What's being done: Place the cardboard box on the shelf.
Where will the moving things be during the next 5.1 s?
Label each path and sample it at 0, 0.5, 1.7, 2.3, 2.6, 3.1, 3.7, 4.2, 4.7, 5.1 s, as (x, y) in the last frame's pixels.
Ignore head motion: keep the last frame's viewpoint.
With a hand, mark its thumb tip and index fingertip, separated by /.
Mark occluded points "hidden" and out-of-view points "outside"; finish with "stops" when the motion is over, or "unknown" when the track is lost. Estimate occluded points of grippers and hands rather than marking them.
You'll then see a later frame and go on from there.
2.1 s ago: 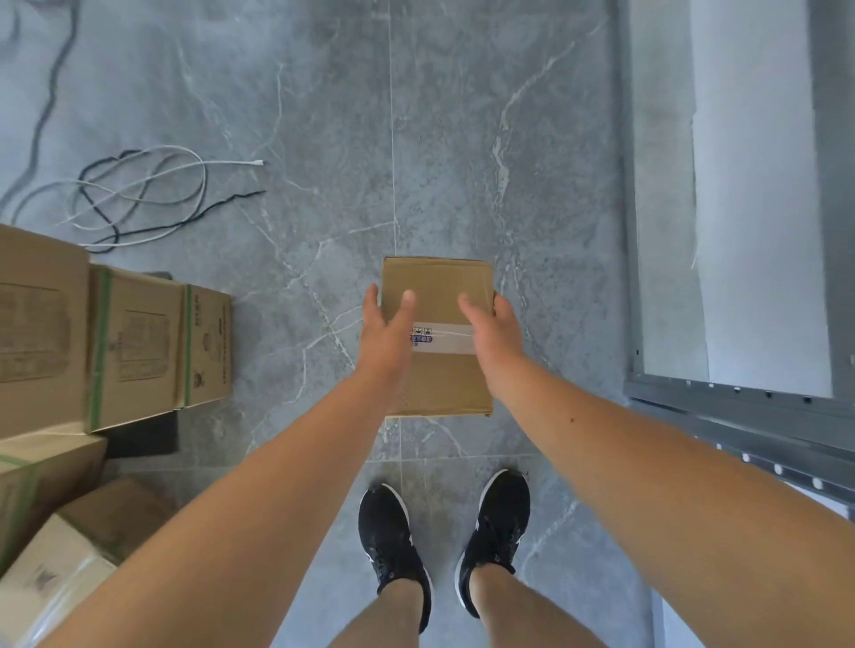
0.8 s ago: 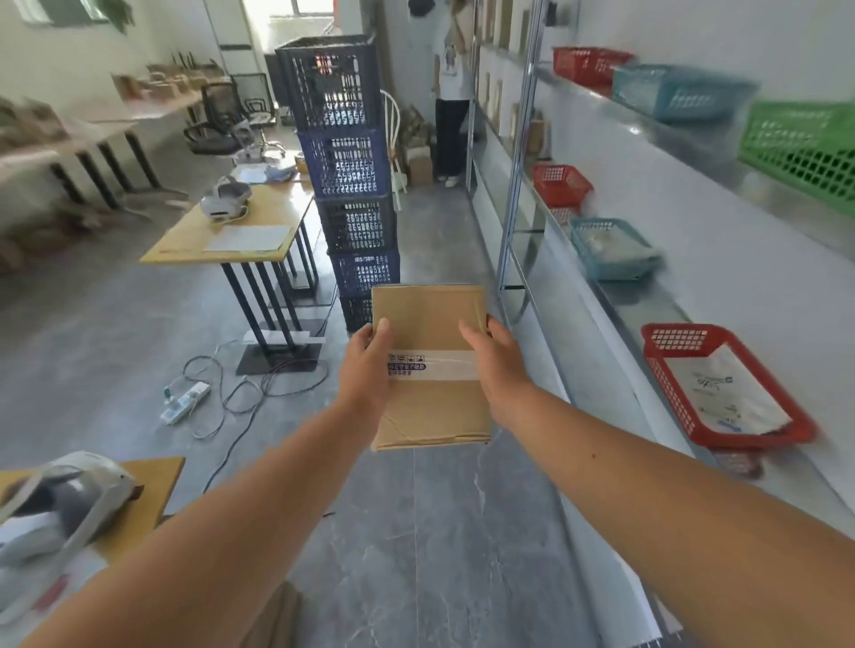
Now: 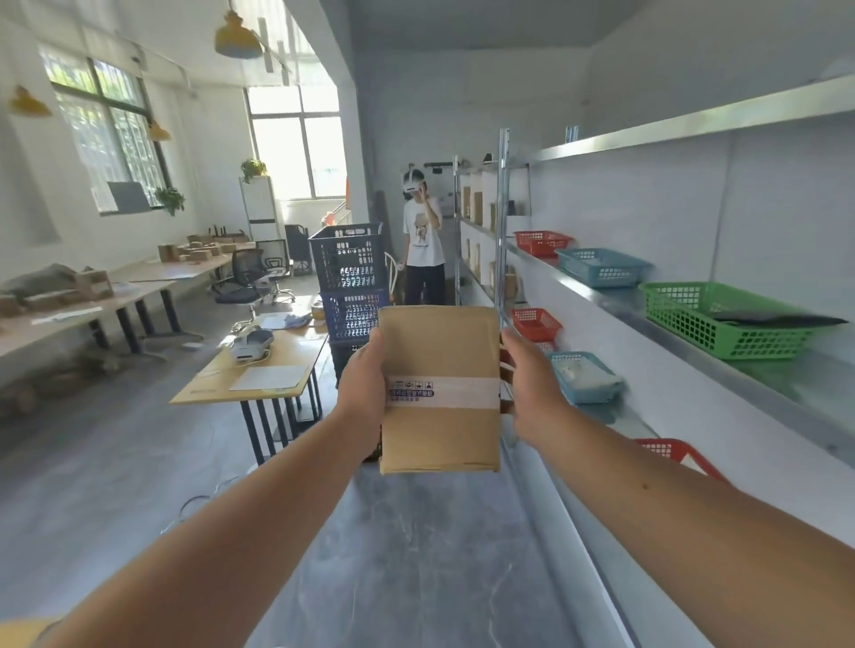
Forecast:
small cardboard box with handwritten note and shipping label: (440, 389) (516, 385) outside outside outside hidden hidden hidden hidden hidden
left hand: (377, 321)/(389, 339) (433, 319)/(467, 346) outside outside outside outside unknown
right hand: (501, 327)/(482, 339) (609, 332)/(576, 350) outside outside outside unknown

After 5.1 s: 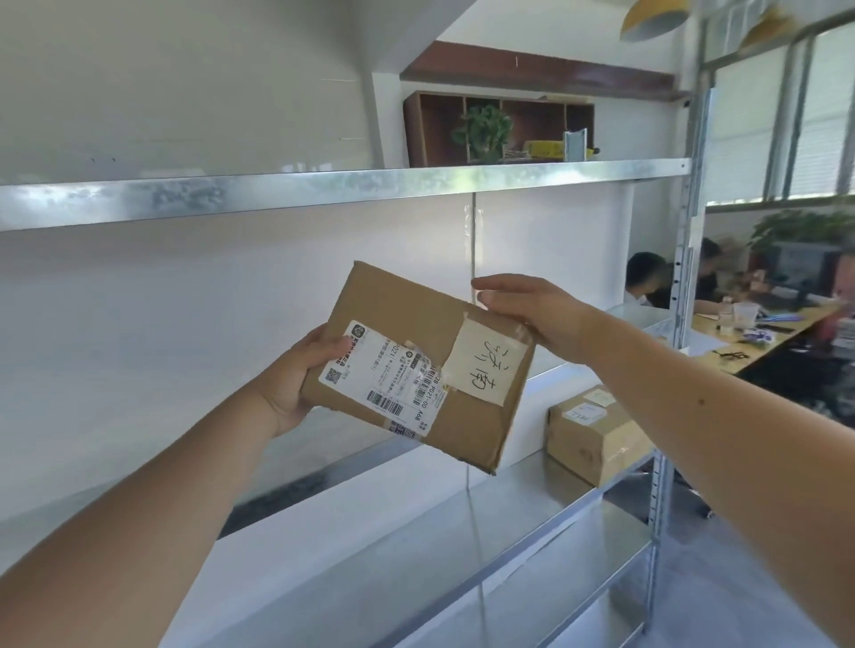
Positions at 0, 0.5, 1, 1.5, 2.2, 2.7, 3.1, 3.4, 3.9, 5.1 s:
small cardboard box with handwritten note and shipping label: (418, 365) (471, 321) (493, 311) (595, 309) (777, 288) (839, 314) (810, 323) (791, 321) (744, 319) (639, 283)
left hand: (352, 343)/(366, 331) (406, 331)/(418, 330) (436, 339)/(441, 331) (550, 358)/(528, 340) (698, 310)/(670, 307) (802, 268)/(785, 271) (710, 274)/(769, 290) (695, 273)/(740, 291) (665, 268)/(709, 294) (621, 249)/(618, 259)
right hand: (474, 294)/(469, 287) (523, 304)/(544, 296) (573, 315)/(602, 317) (618, 322)/(700, 302) (822, 292)/(845, 258) outside outside outside/(839, 279) outside/(793, 286) (701, 264)/(677, 277)

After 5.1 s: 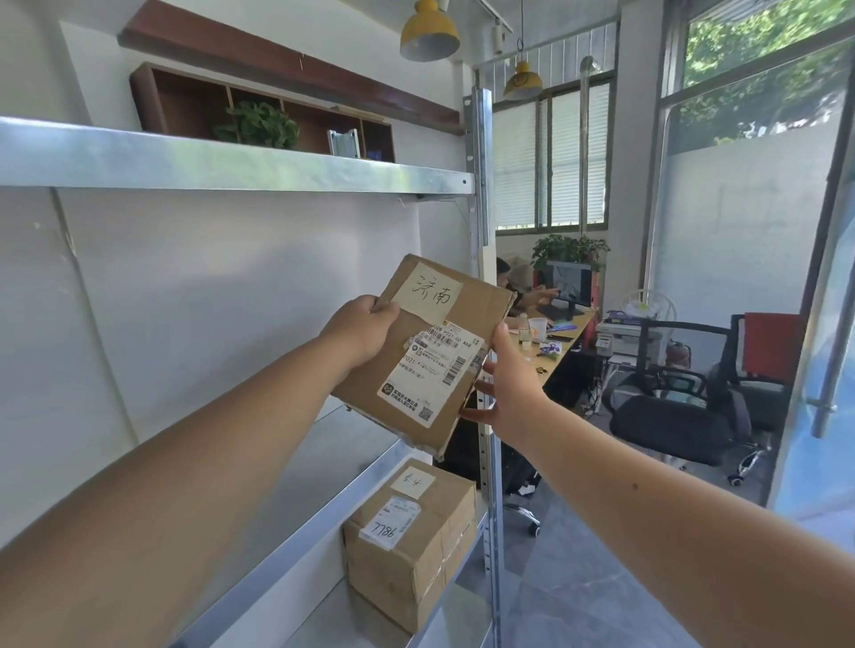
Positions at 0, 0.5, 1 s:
small cardboard box with handwritten note and shipping label: (425, 351) (403, 364) (391, 377)
left hand: (394, 300)/(394, 314) (384, 306)/(378, 314) (412, 322)/(395, 321)
right hand: (499, 322)/(473, 340) (468, 332)/(451, 355) (440, 344)/(441, 361)

